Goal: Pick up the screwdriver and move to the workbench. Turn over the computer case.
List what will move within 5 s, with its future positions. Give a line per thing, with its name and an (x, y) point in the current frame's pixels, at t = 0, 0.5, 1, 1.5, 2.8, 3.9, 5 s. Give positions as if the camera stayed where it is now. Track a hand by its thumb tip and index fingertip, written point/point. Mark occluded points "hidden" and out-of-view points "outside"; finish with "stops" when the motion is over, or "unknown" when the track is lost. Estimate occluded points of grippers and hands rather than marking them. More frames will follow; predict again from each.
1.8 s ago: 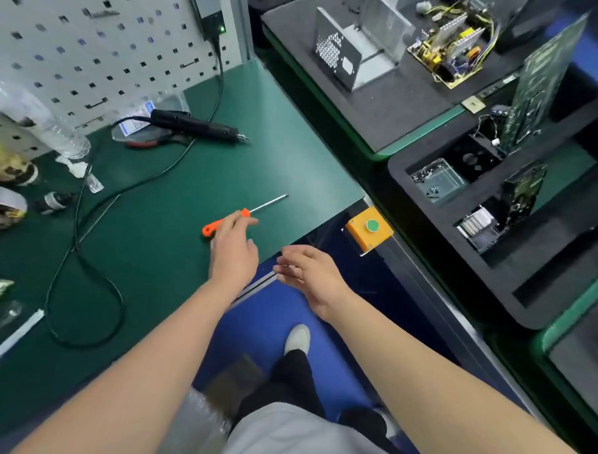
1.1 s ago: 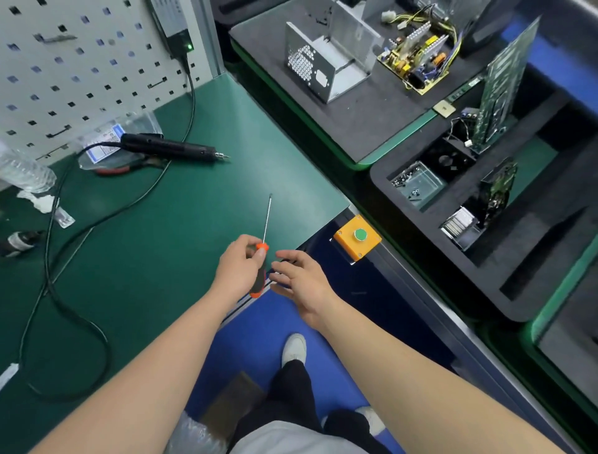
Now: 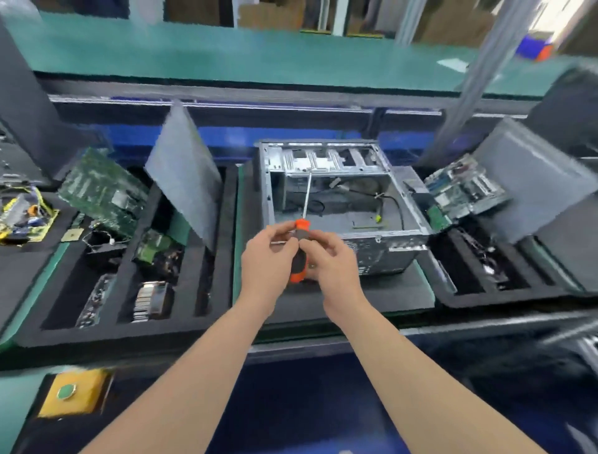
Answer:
orange and black screwdriver: (303, 227) (434, 247) (403, 278) stops
open metal computer case: (338, 204) (338, 204) (338, 204) (338, 204) (334, 179) (330, 119) (343, 120)
left hand: (292, 239)/(298, 224) (441, 261)/(449, 248) (421, 285)/(422, 275) (415, 277)/(421, 268) (350, 179)/(333, 188) (331, 29)/(299, 24) (315, 46)/(318, 31)
right hand: (303, 245)/(304, 238) (449, 260)/(447, 255) (421, 281)/(422, 280) (420, 271)/(427, 271) (336, 191)/(354, 193) (342, 48)/(333, 59) (336, 32)/(339, 35)

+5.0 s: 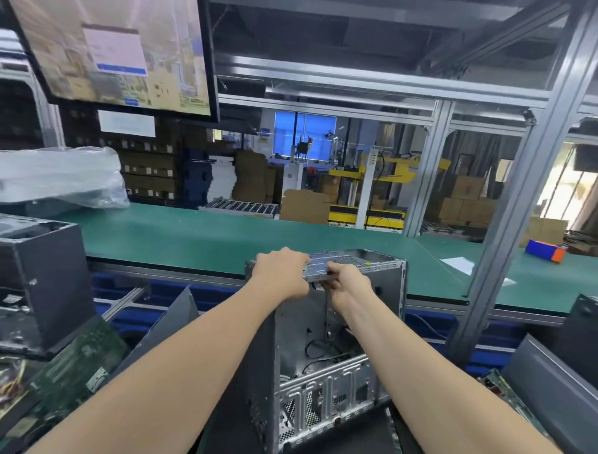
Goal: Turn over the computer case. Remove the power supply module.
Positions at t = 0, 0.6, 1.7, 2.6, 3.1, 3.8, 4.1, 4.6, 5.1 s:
open metal computer case: (325, 351) (293, 349) (294, 343) (311, 320) (302, 320) stops
left hand: (299, 284)/(307, 267) (253, 298)/(263, 278) (233, 368)/(222, 356) (250, 328)/(254, 326) (248, 336)/(247, 332) (397, 399)/(407, 396) (412, 423)/(404, 387) (401, 417)/(405, 372) (397, 375)/(403, 355)
right hand: (322, 269)/(327, 269) (288, 283)/(302, 297) (356, 349)/(359, 341) (371, 344)/(370, 347) (361, 353)/(364, 334) (443, 383)/(442, 371) (439, 405)/(435, 385) (407, 417)/(425, 386) (427, 384)/(438, 367)

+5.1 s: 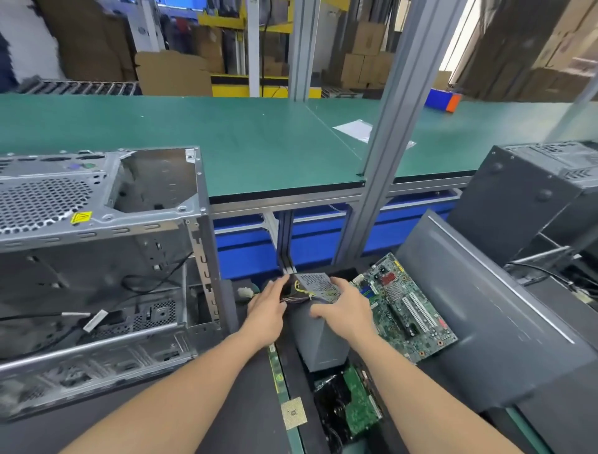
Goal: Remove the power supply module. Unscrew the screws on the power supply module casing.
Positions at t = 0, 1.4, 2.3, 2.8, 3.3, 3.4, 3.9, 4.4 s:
orange and black screwdriver: outside outside outside outside outside outside outside (153, 403)
grey power supply box with wires: (318, 320) outside outside stops
left hand: (279, 301)/(286, 272) outside outside outside outside outside outside outside/(34, 453)
right hand: (312, 310)/(328, 277) outside outside outside outside outside outside outside

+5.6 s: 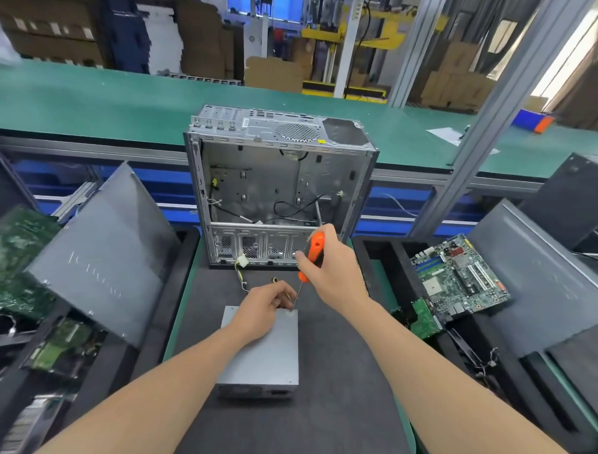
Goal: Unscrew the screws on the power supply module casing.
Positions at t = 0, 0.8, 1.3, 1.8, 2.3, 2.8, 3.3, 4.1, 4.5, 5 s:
left hand: (270, 298)/(288, 299) (266, 307)/(291, 306) (269, 305)/(293, 304) (269, 304)/(293, 304) (267, 308)/(291, 305) (269, 309)/(295, 306) (288, 309)/(295, 309) (279, 298)/(292, 303) stops
right hand: (298, 252)/(316, 247) (294, 253)/(312, 249) (295, 251)/(312, 246) (295, 250)/(312, 245) (290, 261)/(301, 247) (296, 264)/(304, 254) (290, 247)/(315, 246) (296, 258)/(300, 254) stops

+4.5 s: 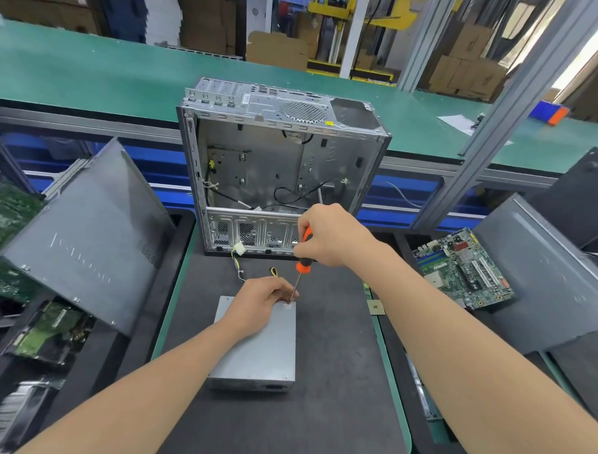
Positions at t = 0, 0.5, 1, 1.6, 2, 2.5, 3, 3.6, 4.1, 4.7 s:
orange and black screwdriver: (304, 265) (301, 265) (300, 267) (296, 265) (293, 266) (296, 273) (296, 267) (293, 271) (297, 271) (298, 270)
left hand: (278, 290)/(291, 295) (276, 291)/(291, 296) (290, 302)/(291, 302) stops
right hand: (301, 251)/(306, 249) (297, 252)/(301, 246) (291, 233)/(310, 235) (288, 246)/(297, 244) (290, 256)/(293, 253) (281, 238)/(297, 239) (292, 245)/(295, 245) (284, 241)/(295, 236) (296, 258)/(298, 256) (301, 232)/(309, 237)

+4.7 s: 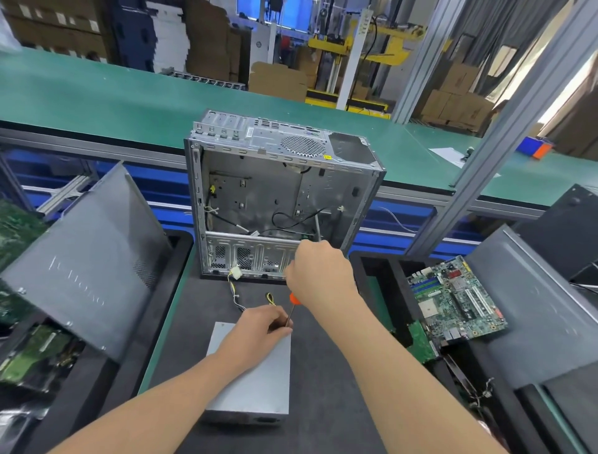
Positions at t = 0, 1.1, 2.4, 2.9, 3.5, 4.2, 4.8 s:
right hand: (298, 260)/(306, 266) (288, 280)/(293, 274) (287, 263)/(306, 267) (301, 294)/(296, 289) (290, 261)/(308, 266) (294, 264)/(306, 270) (293, 267)/(302, 268)

